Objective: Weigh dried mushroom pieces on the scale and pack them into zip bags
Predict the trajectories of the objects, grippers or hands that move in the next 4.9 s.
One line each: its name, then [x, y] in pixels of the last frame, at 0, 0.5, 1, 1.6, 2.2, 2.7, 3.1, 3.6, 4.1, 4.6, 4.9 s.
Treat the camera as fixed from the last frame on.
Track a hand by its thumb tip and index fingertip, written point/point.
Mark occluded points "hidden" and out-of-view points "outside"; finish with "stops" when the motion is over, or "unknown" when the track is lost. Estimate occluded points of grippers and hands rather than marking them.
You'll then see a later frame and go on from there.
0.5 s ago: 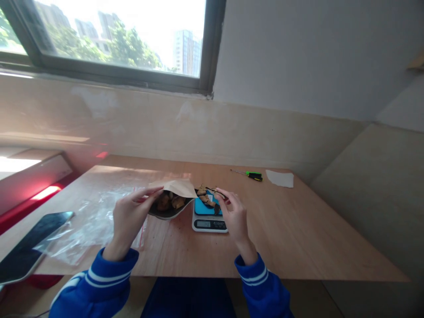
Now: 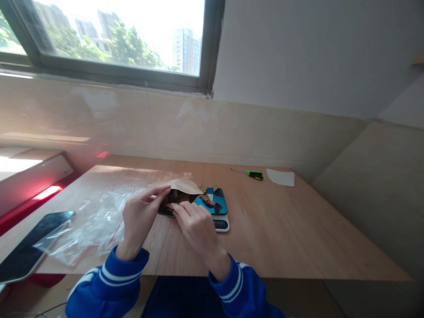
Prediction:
brown kraft paper pouch: [178, 192] [176, 192] [175, 191] [172, 189] stops
clear zip bag with red seal: [109, 218] [109, 218] [109, 218] [109, 218] [109, 218] [117, 218] [188, 217] [178, 235] [180, 254] [169, 255] [166, 253]
left hand: [167, 191]/[167, 187] [171, 196]/[173, 192] [171, 197]/[174, 193] [159, 192]/[161, 188] [142, 212]/[141, 202] [118, 211]/[112, 214] [175, 228]/[174, 225] [156, 237]/[153, 233] [166, 241]/[166, 237] [162, 243]/[158, 244] [160, 242]/[154, 246]
right hand: [174, 213]/[170, 206] [192, 210]/[185, 204] [189, 211]/[188, 206] [206, 211]/[206, 207] [233, 224]/[229, 219] [248, 229]/[242, 226] [193, 240]/[191, 226] [203, 233]/[198, 230] [220, 224]/[215, 220] [219, 211]/[218, 208] [219, 208]/[219, 209]

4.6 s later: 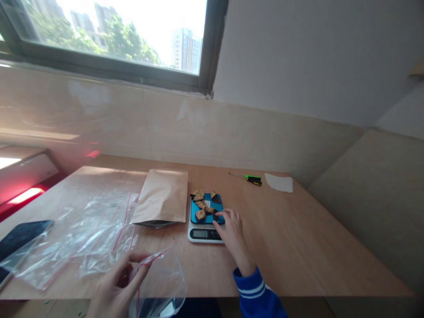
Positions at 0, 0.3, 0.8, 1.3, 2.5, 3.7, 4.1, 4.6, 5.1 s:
clear zip bag with red seal: [159, 283] [156, 280] [148, 286] [130, 293] [156, 284] [165, 251] [173, 251] [172, 249] [169, 251]
dark dried mushroom piece: [216, 216] [218, 216] [160, 231] hidden hidden hidden hidden hidden hidden
bunch of dark-edged dried mushroom pieces: [205, 209] [205, 209] [205, 209] [205, 209] [205, 209] [208, 205] [182, 231] [175, 242] [170, 247]
left hand: [152, 263]/[148, 262] [149, 262]/[143, 265] [140, 265]/[134, 270] [122, 270]/[117, 275] [145, 253]/[138, 256] [151, 227]/[148, 233] [164, 223]/[161, 232] [159, 228]/[157, 237] [153, 232]/[154, 238]
right hand: [216, 220]/[215, 216] [217, 217]/[217, 218] [158, 241]/[156, 244] [164, 231]/[158, 229] [214, 221]/[209, 208] [206, 210]/[206, 199] [183, 242]/[177, 227] [182, 234]/[176, 221] [196, 200]/[197, 189]

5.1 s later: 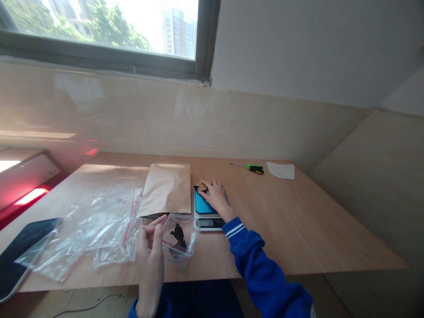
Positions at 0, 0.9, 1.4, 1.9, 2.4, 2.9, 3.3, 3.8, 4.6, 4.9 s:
clear zip bag with red seal: [178, 240] [179, 246] [178, 245] [171, 240] [170, 239] [177, 240] [174, 242] [194, 254] [186, 246] [189, 244]
bunch of tan dried mushroom pieces: [203, 188] [216, 181] [194, 223] [170, 232] [167, 234] [176, 239] [174, 242] [197, 257] [186, 246] [190, 245]
left hand: [161, 223]/[162, 229] [162, 226]/[162, 232] [160, 226]/[162, 228] [151, 230]/[154, 231] [141, 232]/[140, 242] [163, 236]/[161, 243] [156, 236]/[155, 230] [166, 237]/[170, 237] [158, 241]/[167, 245] [156, 243]/[159, 258]
right hand: [200, 191]/[200, 181] [219, 179]/[217, 178] [192, 216]/[189, 215] [177, 216]/[174, 215] [183, 254]/[191, 214] [196, 241]/[189, 223] [189, 253]/[181, 234] [216, 247]/[220, 216] [213, 234]/[197, 233] [224, 234]/[212, 243]

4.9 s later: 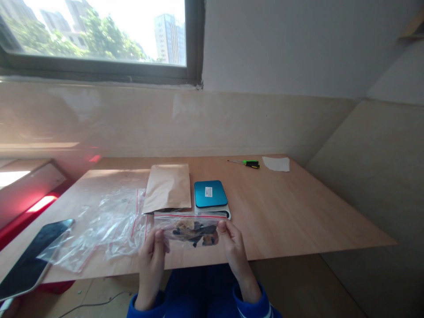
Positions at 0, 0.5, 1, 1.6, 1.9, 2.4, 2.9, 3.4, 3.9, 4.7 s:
clear zip bag with red seal: [190, 231] [192, 243] [193, 243] [199, 222] [196, 223] [195, 235] [194, 238] [194, 240] [192, 239] [196, 240]
bunch of tan dried mushroom pieces: [191, 232] [193, 244] [196, 245] [201, 223] [198, 226] [195, 236] [194, 241] [196, 245] [192, 241] [198, 242]
left hand: [161, 231]/[164, 245] [163, 226]/[169, 232] [159, 225]/[161, 228] [170, 215]/[171, 217] [166, 222]/[168, 226] [180, 230]/[184, 226] [184, 232]/[185, 228] [190, 236]/[192, 236] [185, 230]/[187, 228] [190, 235]/[198, 225]
right hand: [220, 219]/[211, 230] [219, 222]/[210, 230] [224, 217]/[216, 221] [227, 208]/[223, 211] [222, 208]/[218, 208] [200, 223]/[199, 226] [194, 226]/[193, 230] [204, 223]/[199, 233] [196, 226]/[194, 230] [204, 226]/[201, 238]

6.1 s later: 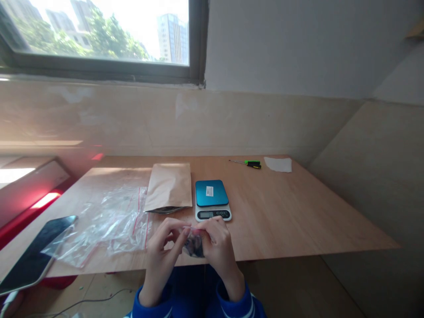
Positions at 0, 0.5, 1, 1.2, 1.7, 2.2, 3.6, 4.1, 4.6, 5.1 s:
clear zip bag with red seal: [193, 241] [191, 242] [188, 237] [189, 241] [186, 238] [183, 235] [182, 233] [246, 210] [252, 219] [248, 198]
bunch of tan dried mushroom pieces: [193, 245] [192, 246] [188, 240] [189, 244] [186, 240] [183, 237] [182, 236] [245, 214] [249, 223] [248, 199]
left hand: [186, 231]/[187, 230] [180, 229]/[183, 226] [177, 228]/[178, 225] [177, 228]/[177, 226] [172, 228]/[173, 223] [164, 226]/[164, 222] [154, 222]/[154, 221] [167, 218]/[165, 215] [158, 211]/[158, 200] [161, 205]/[168, 200]
right hand: [199, 224]/[194, 236] [198, 223]/[193, 236] [192, 227]/[192, 232] [198, 224]/[193, 237] [197, 227]/[196, 233] [202, 224]/[199, 232] [196, 236]/[198, 221] [262, 208]/[258, 207] [253, 226]/[256, 215] [249, 195]/[246, 190]

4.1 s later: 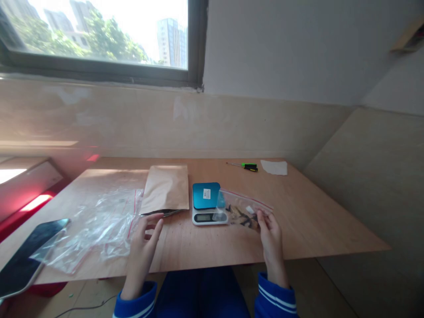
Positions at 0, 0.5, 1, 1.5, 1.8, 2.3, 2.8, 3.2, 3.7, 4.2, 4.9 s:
brown kraft paper pouch: [166, 190] [166, 190] [168, 188] [177, 196] [178, 199] [180, 200] [179, 201] [180, 201] [179, 202] stops
clear zip bag with red seal: [243, 213] [249, 222] [245, 201] [250, 201] stops
bunch of tan dried mushroom pieces: [242, 216] [246, 225] [244, 202] [251, 202] stops
left hand: [164, 221]/[162, 217] [154, 213]/[155, 202] [158, 207]/[164, 202] [169, 209]/[166, 208] [174, 217]/[171, 218] [177, 221]/[174, 222] [174, 224]/[171, 224] [174, 223]/[168, 222] [174, 221]/[167, 220] [174, 217]/[167, 217] [169, 214]/[162, 215]
right hand: [259, 211]/[255, 210] [250, 229]/[252, 218] [246, 198]/[243, 193] [182, 222]/[171, 209] [167, 225]/[168, 206] [181, 232]/[174, 213] [178, 235]/[165, 222] [178, 228]/[170, 224] [179, 242]/[172, 238] [178, 245]/[180, 238] [216, 196]/[215, 194]

